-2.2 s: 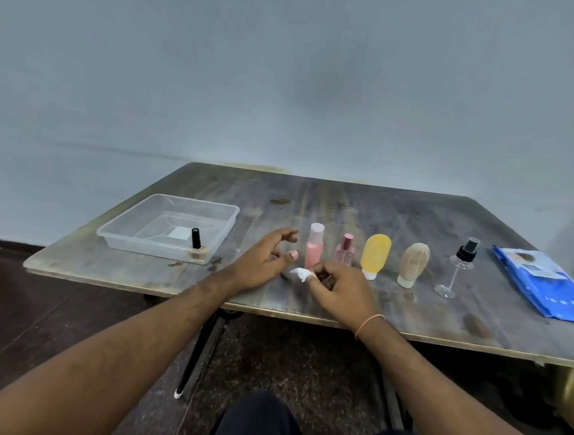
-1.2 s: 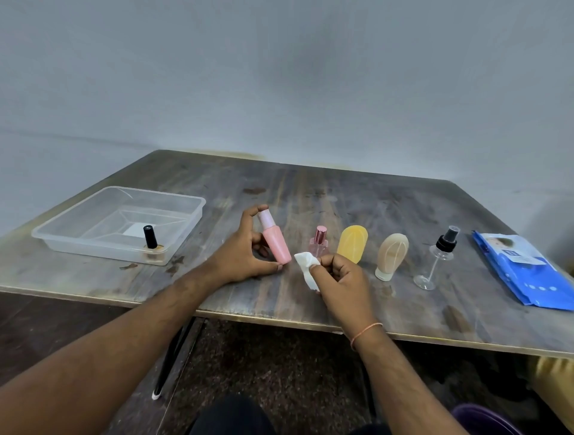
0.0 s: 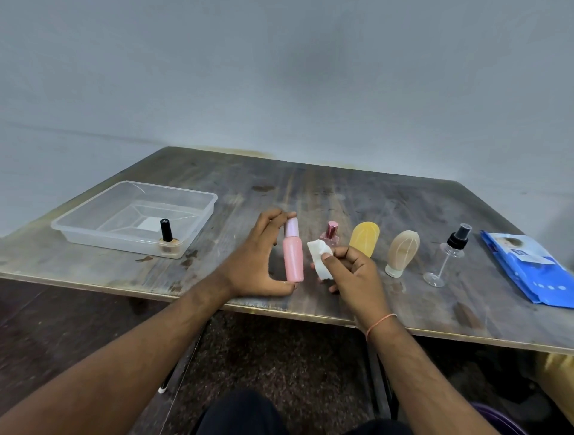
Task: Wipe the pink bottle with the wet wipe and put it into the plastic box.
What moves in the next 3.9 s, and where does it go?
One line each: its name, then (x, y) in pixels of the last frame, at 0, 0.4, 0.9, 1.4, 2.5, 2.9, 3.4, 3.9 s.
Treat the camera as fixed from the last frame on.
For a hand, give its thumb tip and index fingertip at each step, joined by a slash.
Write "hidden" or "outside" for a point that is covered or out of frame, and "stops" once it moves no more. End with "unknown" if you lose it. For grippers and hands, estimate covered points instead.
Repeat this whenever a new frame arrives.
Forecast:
white wet wipe: (319, 257) (314, 253) (305, 246) (287, 274) (294, 260) (296, 269) (302, 257) (297, 260)
left hand: (292, 284)/(294, 214) (290, 288)/(299, 219) (290, 290)/(299, 225) (292, 290)/(298, 224) (294, 286)/(296, 219) (294, 273)/(286, 208) (294, 278)/(291, 213) (295, 283)/(292, 217)
right hand: (325, 254)/(322, 257) (318, 249)/(313, 249) (309, 248)/(311, 248) (300, 278)/(298, 273) (310, 270)/(305, 260) (306, 277)/(303, 268) (306, 264)/(307, 263) (301, 271)/(305, 268)

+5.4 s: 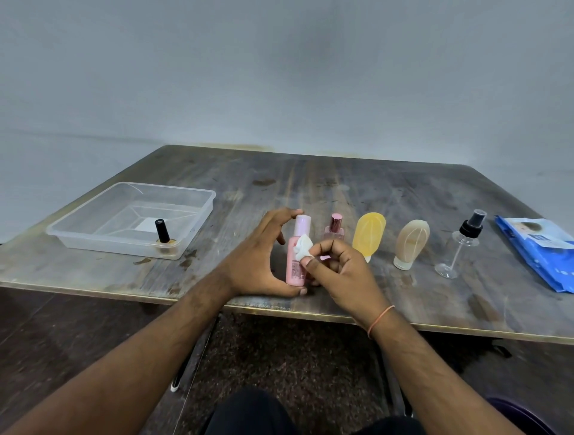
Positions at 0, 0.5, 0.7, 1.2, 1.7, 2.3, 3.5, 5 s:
white wet wipe: (303, 248) (283, 274) (294, 239) (301, 249) (305, 241) (311, 254) (280, 266) (307, 220)
left hand: (299, 289)/(300, 213) (300, 279)/(299, 212) (305, 290)/(303, 219) (303, 288)/(299, 215) (303, 285)/(299, 209) (299, 282)/(295, 209) (298, 283)/(289, 209) (304, 280)/(294, 206)
right hand: (304, 260)/(309, 257) (295, 280)/(296, 275) (304, 249)/(304, 246) (311, 257)/(309, 251) (312, 250)/(313, 248) (286, 259)/(298, 263) (299, 255)/(301, 272) (290, 265)/(301, 222)

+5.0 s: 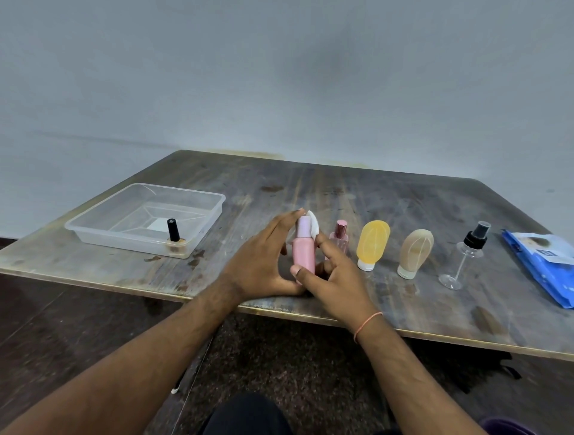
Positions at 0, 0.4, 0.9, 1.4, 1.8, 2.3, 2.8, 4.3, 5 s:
pink bottle with pale cap: (304, 248) (301, 248) (299, 252) (303, 246) (307, 249) (297, 251) (298, 250) (301, 251) (285, 234)
left hand: (308, 283)/(301, 210) (304, 274)/(301, 205) (300, 273)/(299, 207) (302, 276)/(301, 208) (310, 283)/(306, 208) (304, 279)/(301, 213) (304, 279)/(302, 212) (306, 281)/(300, 214) (298, 266)/(269, 197)
right hand: (294, 267)/(307, 226) (294, 262)/(309, 217) (296, 265)/(302, 226) (295, 266)/(311, 219) (306, 262)/(314, 225) (303, 263)/(297, 229) (297, 261)/(301, 223) (304, 259)/(306, 222) (297, 255)/(297, 253)

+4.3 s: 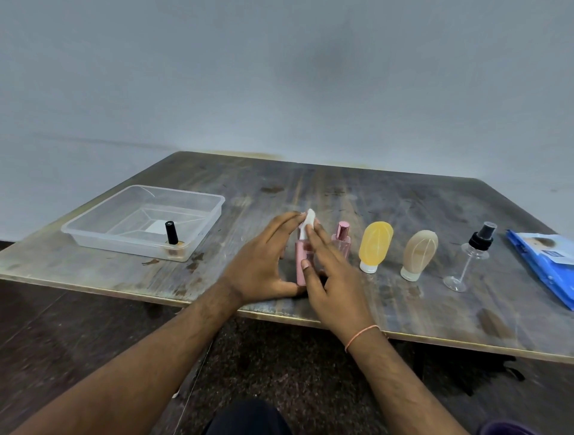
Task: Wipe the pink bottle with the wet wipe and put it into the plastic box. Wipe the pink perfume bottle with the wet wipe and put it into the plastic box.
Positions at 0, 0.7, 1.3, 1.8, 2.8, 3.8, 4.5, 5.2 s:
pink bottle with pale cap: (302, 254) (285, 237) (275, 247) (215, 188) (153, 222) (152, 231) stops
white wet wipe: (308, 223) hidden hidden (289, 275) hidden hidden hidden (302, 270)
left hand: (308, 284)/(301, 216) (299, 270)/(269, 199) (285, 288)/(275, 194) (201, 191)/(211, 173) (145, 225)/(149, 225) (142, 228)/(148, 227) (124, 215)/(120, 168) (293, 273)/(293, 254)
right hand: (305, 262)/(307, 224) (298, 258)/(298, 256) (257, 248)/(282, 234) (209, 186)/(218, 176) (142, 216)/(154, 210) (144, 219)/(151, 217) (164, 217)/(168, 185) (304, 276)/(301, 251)

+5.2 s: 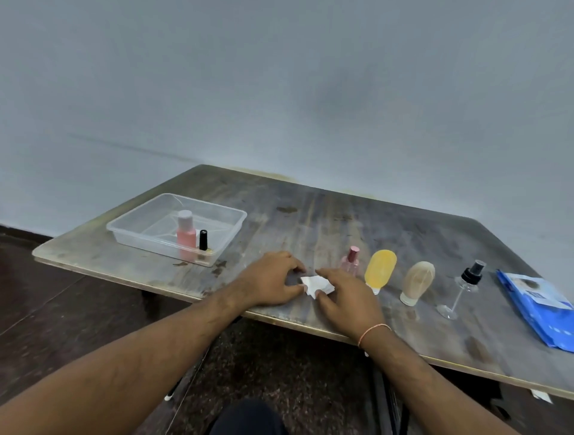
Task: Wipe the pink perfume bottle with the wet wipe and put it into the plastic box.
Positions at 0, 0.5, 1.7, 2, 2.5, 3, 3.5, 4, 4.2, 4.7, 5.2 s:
white wet wipe: (317, 285) (321, 280) (374, 268) (361, 267) (351, 268) (350, 267) (347, 261) (329, 273) (338, 263) stops
pink glass perfume bottle: (350, 263) (350, 263) (346, 262) (334, 257) (332, 262) (333, 265) (330, 268) (324, 260) (326, 266) (324, 262) (321, 258)
left hand: (306, 287)/(307, 271) (309, 273)/(309, 273) (336, 279)/(334, 225) (330, 277)/(320, 223) (330, 284)/(321, 234) (341, 291)/(329, 235) (337, 296)/(330, 236) (324, 287)/(323, 233) (330, 292)/(327, 236) (333, 289)/(323, 231) (332, 285)/(320, 230)
right hand: (317, 291)/(315, 269) (312, 289)/(314, 276) (373, 265)/(366, 270) (361, 266)/(356, 263) (336, 272)/(337, 267) (339, 272)/(339, 267) (346, 267)/(338, 268) (330, 282)/(323, 270) (338, 276)/(332, 258) (343, 273)/(337, 261) (344, 272)/(338, 261)

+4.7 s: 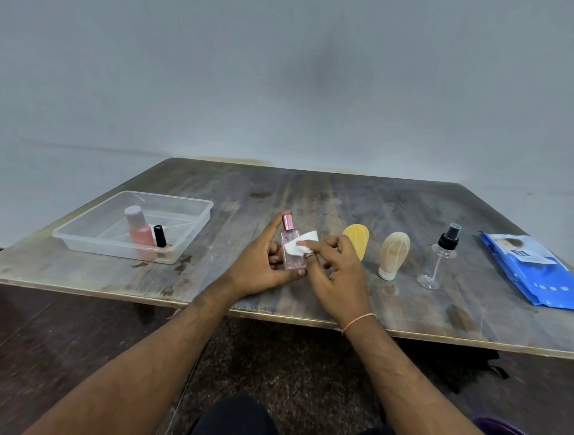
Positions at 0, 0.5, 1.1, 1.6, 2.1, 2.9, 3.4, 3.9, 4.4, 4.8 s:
white wet wipe: (301, 244) (303, 244) (309, 240) (306, 245) (316, 246) (315, 256) (315, 279) (319, 274) (321, 268) (320, 268)
pink glass perfume bottle: (291, 244) (287, 240) (293, 246) (290, 242) (288, 241) (299, 252) (298, 251) (291, 252) (304, 260) (303, 260)
yellow squeeze bottle: (355, 243) (355, 243) (355, 243) (355, 243) (355, 243) (322, 227) (304, 222) stops
left hand: (303, 272)/(287, 211) (302, 268)/(285, 211) (303, 272)/(287, 213) (302, 269)/(283, 210) (302, 266)/(284, 208) (311, 283)/(298, 214) (309, 280)/(295, 214) (310, 284)/(295, 215) (310, 294)/(304, 217) (304, 292)/(307, 226)
right hand: (310, 253)/(303, 242) (311, 253)/(303, 241) (317, 248)/(307, 235) (313, 257)/(300, 247) (319, 252)/(306, 249) (317, 253)/(309, 235) (313, 259)/(296, 250) (299, 257)/(292, 252) (296, 266)/(302, 275) (293, 266)/(307, 278)

